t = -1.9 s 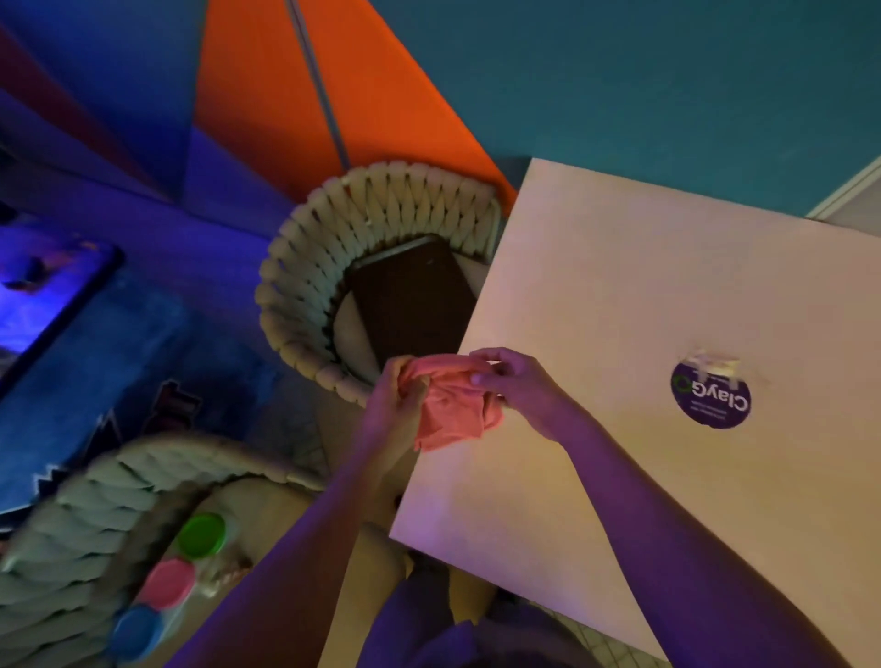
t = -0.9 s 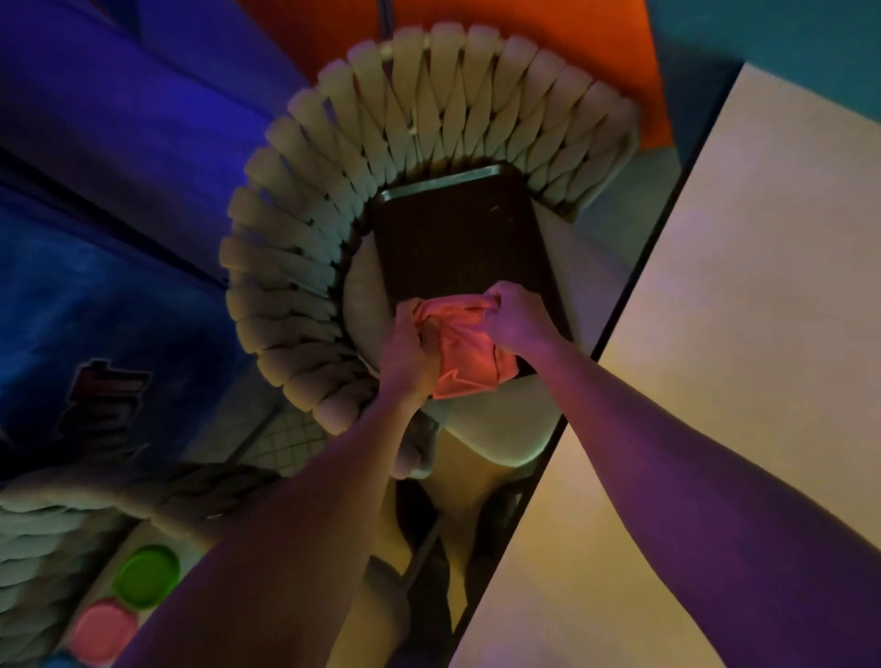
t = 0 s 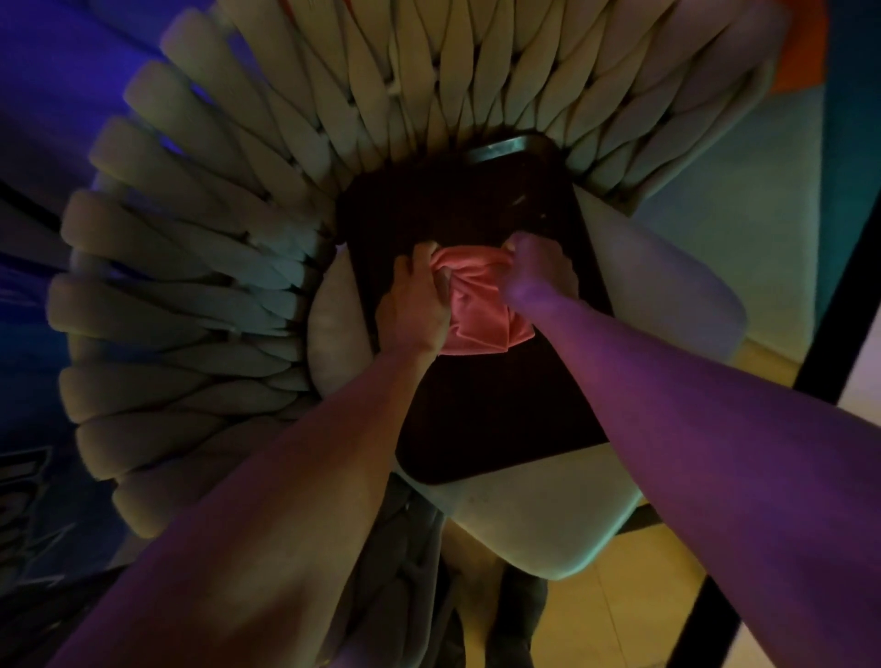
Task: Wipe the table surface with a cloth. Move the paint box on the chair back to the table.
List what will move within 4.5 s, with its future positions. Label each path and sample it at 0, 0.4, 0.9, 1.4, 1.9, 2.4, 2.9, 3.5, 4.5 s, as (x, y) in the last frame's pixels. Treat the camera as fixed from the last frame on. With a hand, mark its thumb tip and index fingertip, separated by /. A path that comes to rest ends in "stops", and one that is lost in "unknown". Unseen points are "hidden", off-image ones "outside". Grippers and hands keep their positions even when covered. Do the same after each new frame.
pink cloth: (478, 298) (476, 297) (460, 301) (454, 306) stops
left hand: (443, 268)/(431, 246) (433, 274)/(412, 244) (420, 350)/(388, 279) outside/(183, 549) outside outside outside outside outside
right hand: (512, 262)/(504, 249) (511, 263)/(516, 236) (467, 343)/(473, 279) outside/(411, 577) outside outside outside outside outside

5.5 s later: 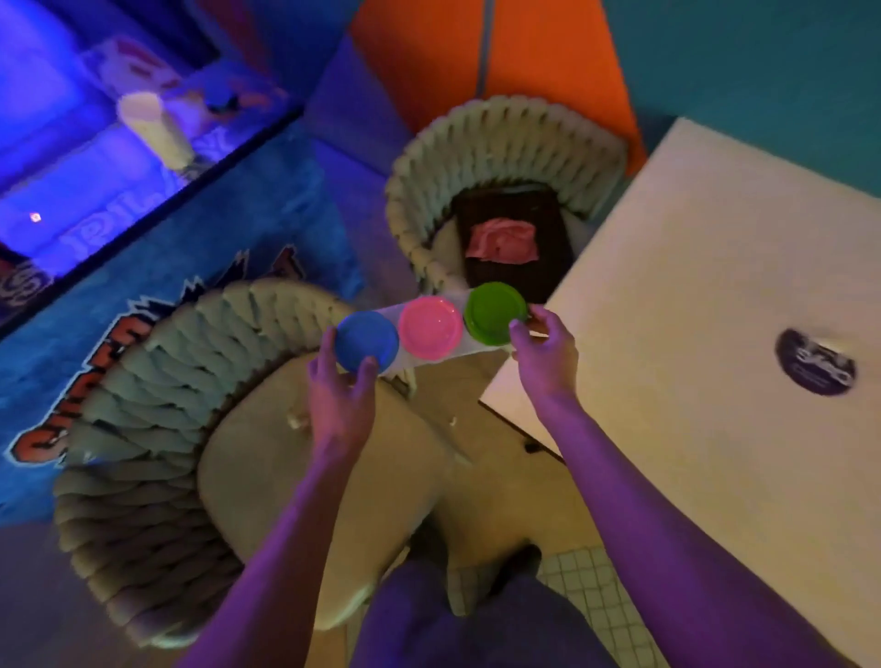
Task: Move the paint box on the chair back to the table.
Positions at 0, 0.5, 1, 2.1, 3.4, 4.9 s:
paint box with blue, pink and green lids: (431, 329) (707, 381) outside outside outside outside
left hand: (374, 357)/(337, 333) (640, 392)/(608, 334) (875, 326)/(847, 253) outside (851, 166)/(841, 137) (760, 327)/(751, 287)
right hand: (511, 321)/(523, 311) (832, 428)/(843, 403) outside outside outside (782, 356)/(787, 343)

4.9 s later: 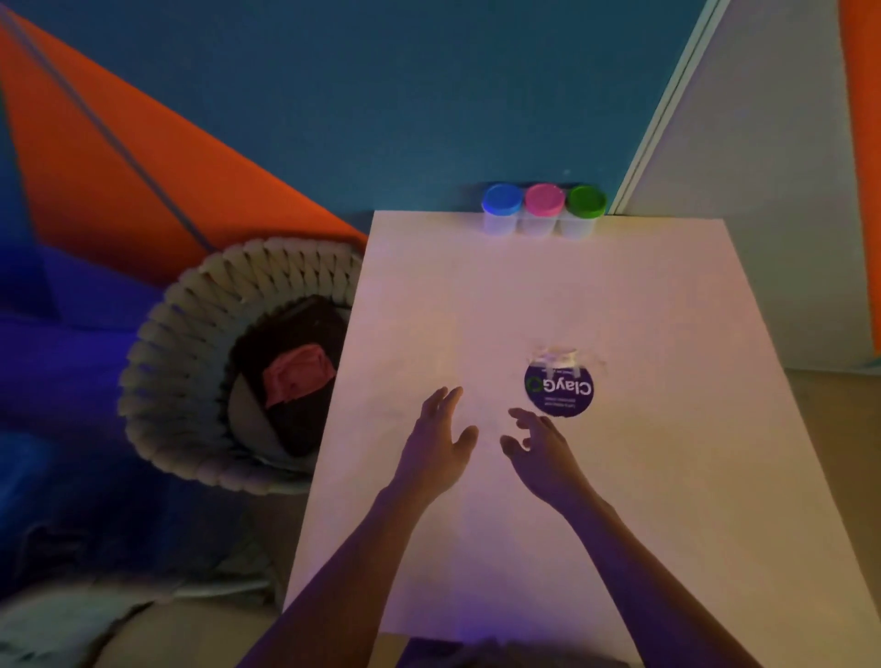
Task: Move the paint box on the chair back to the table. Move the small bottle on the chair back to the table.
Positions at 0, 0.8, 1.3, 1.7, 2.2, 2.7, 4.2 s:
small clear bottle: hidden outside outside outside outside outside (563, 560)
left hand: (474, 422)/(456, 382) (284, 640)/(247, 615) outside outside outside outside (599, 607)/(593, 553)
right hand: (504, 438)/(510, 413) (322, 591)/(313, 559) outside outside outside outside (575, 617)/(589, 589)

